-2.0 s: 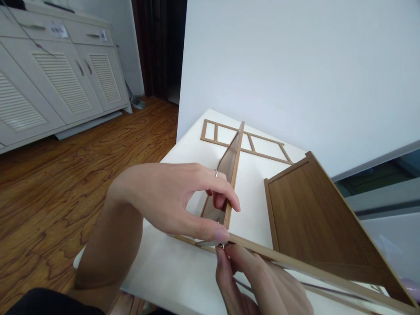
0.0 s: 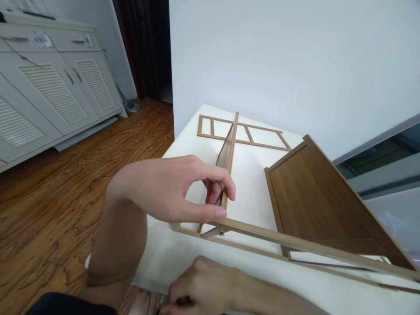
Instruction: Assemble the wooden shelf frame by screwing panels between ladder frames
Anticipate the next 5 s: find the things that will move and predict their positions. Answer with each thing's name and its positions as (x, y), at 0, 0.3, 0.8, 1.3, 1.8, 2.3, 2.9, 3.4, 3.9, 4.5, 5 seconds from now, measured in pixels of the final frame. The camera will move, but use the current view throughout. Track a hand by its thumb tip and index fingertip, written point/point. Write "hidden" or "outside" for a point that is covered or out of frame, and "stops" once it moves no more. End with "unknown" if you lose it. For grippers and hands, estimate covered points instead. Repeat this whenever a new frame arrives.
silver L-shaped hex key: hidden hidden hidden hidden (192, 293) (234, 295) (244, 283) (237, 282) (236, 257) (223, 244) (223, 244)
brown wooden shelf panel: (228, 157) (231, 158) (232, 156) (232, 165) stops
left hand: (227, 217)/(230, 205) (222, 220)/(228, 205) (224, 219)/(231, 204) (223, 212)/(231, 198) (224, 214)/(233, 200) (224, 220)/(234, 201) (225, 222)/(231, 201) (224, 221)/(231, 202) (225, 221)/(231, 201) (224, 222)/(231, 201) (222, 226)/(231, 202)
right hand: (170, 313)/(181, 309) (179, 286)/(192, 295) (183, 280)/(188, 290) (185, 264)/(173, 255) (213, 304)/outside (238, 305)/(227, 280) (250, 292)/(250, 300) (257, 276)/(234, 263) (241, 274)/(236, 271) (228, 260)/(223, 258) (229, 257)/(225, 259)

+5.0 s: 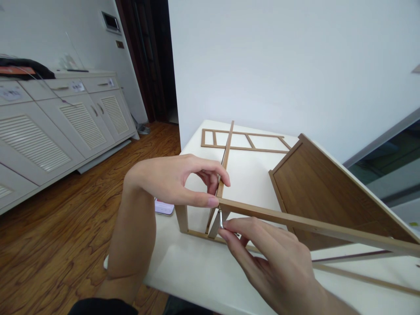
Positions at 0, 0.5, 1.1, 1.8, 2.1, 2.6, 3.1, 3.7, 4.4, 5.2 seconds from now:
silver L-shaped hex key: (221, 221) (221, 221) (221, 221) (221, 220) (221, 220) (220, 221) (219, 220) (217, 215) (217, 213) (219, 217)
brown wooden shelf panel: (226, 157) (226, 158) (226, 159) (226, 158) (225, 158) (225, 159) (225, 159) (226, 158) (220, 187) (221, 187)
left hand: (219, 205)/(228, 189) (214, 205)/(228, 190) (216, 209)/(228, 192) (216, 209)/(227, 193) (217, 209)/(228, 193) (216, 209)/(229, 193) (216, 208)/(231, 193) (224, 187)/(228, 188) (241, 157)/(223, 178) (239, 165)/(218, 173)
right hand: (226, 231)/(224, 234) (225, 231)/(223, 232) (233, 236)/(222, 228) (248, 235)/(224, 221) (248, 237)/(225, 223) (238, 234)/(224, 220) (237, 234)/(223, 220) (225, 233)/(211, 222) (223, 231)/(210, 222) (232, 237)/(210, 226)

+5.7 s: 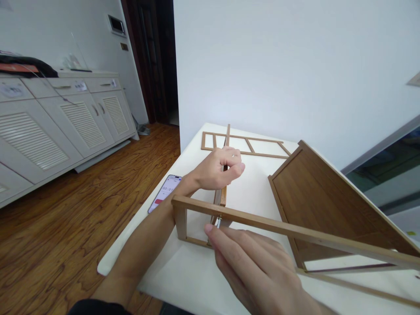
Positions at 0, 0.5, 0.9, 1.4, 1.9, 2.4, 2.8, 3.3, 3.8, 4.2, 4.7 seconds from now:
silver L-shaped hex key: (217, 223) (217, 223) (204, 235) (196, 223) (213, 226) (231, 229) (232, 233) (221, 227) (221, 225) (218, 228) (219, 229)
left hand: (245, 165)/(224, 182) (246, 167)/(224, 182) (245, 167)/(222, 180) (245, 169)/(222, 179) (245, 170)/(223, 180) (244, 170)/(223, 178) (244, 171)/(223, 178) (243, 171)/(223, 177) (241, 172)/(223, 176) (241, 174)/(223, 175) (239, 175)/(222, 173)
right hand: (224, 248)/(207, 229) (224, 249)/(207, 228) (216, 243)/(210, 229) (213, 224)/(206, 209) (206, 228)/(190, 217) (247, 239)/(243, 230) (267, 252)/(246, 235) (242, 265)/(220, 246) (233, 264)/(209, 239) (209, 242)/(202, 228) (212, 245)/(204, 230)

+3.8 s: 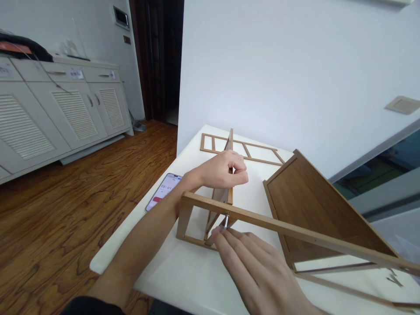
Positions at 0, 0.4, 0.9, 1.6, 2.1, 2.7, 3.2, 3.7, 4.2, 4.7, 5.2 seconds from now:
silver L-shaped hex key: (226, 223) (222, 226) (223, 227) (199, 218) (218, 223) (241, 230) (230, 228) (227, 225) (227, 228) stops
brown wooden shelf panel: (223, 192) (223, 193) (223, 193) (223, 192) (221, 193) (223, 193) (224, 193) (225, 193) (225, 195) (227, 190) (230, 164)
left hand: (245, 175)/(227, 177) (244, 176)/(227, 176) (242, 177)/(226, 174) (243, 178)/(227, 175) (242, 177)/(227, 175) (243, 177)/(226, 176) (243, 176)/(227, 178) (250, 172)/(228, 181) (252, 176)/(228, 180) (255, 172)/(238, 186) (223, 217)/(240, 190)
right hand: (238, 259)/(213, 236) (214, 239)/(207, 226) (217, 242)/(209, 228) (205, 226)/(205, 219) (237, 209)/(228, 207) (267, 238)/(259, 221) (235, 238)/(235, 240) (219, 230)/(224, 247) (221, 230)/(224, 248) (223, 234)/(225, 251) (220, 234)/(223, 250)

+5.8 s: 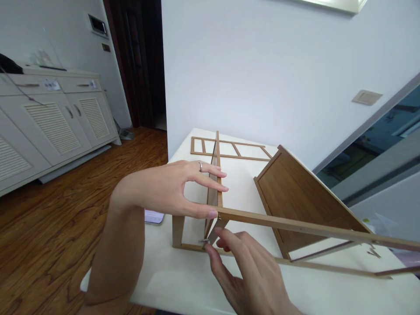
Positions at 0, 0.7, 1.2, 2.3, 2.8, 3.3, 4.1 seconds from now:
silver L-shaped hex key: (205, 242) (143, 271) (146, 289) (193, 312) (253, 261) (228, 237) (225, 236)
brown wooden shelf panel: (216, 164) (212, 188) (213, 188) (220, 164) (218, 164) (217, 166) (218, 168)
right hand: (216, 241)/(214, 235) (162, 298)/(154, 275) (150, 281)/(154, 283) outside (250, 269)/(246, 275) (247, 252)/(231, 255) (240, 242)/(228, 242)

